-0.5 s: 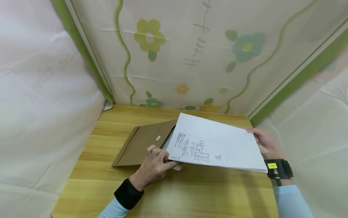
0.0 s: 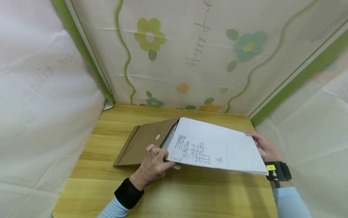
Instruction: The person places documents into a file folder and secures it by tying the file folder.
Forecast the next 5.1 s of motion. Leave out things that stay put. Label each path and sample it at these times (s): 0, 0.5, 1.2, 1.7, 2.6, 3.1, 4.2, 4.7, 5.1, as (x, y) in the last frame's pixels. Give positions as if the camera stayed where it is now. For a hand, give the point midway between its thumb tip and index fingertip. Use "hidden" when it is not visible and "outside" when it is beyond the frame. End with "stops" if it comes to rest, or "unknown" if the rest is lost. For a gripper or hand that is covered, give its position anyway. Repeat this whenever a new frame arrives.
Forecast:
white printed documents: (168, 139) (165, 146) hidden hidden hidden hidden hidden hidden hidden
white documents with technical drawing: (217, 145) (216, 145) (213, 143) (211, 144) (203, 144) (198, 145) (191, 146) (190, 147) (187, 147)
left hand: (174, 162) (176, 166) (179, 166) (179, 168) (179, 170) (177, 170) (178, 172) stops
right hand: (247, 135) (245, 134) (244, 130) (242, 129) (239, 124) (234, 125) (221, 125) (214, 126) (207, 127)

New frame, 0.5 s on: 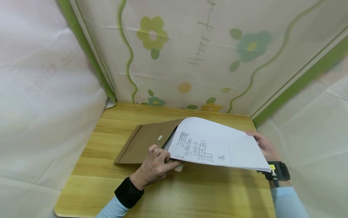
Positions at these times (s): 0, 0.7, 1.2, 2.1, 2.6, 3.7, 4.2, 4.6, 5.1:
white documents with technical drawing: (217, 144) (215, 142) (214, 142) (205, 142) (201, 143) (193, 144) (192, 145) (190, 145) (187, 145)
left hand: (178, 163) (182, 163) (181, 165) (182, 168) (180, 167) (180, 169) stops
right hand: (248, 133) (246, 129) (244, 128) (241, 122) (236, 124) (223, 124) (216, 124) (210, 125) (206, 125)

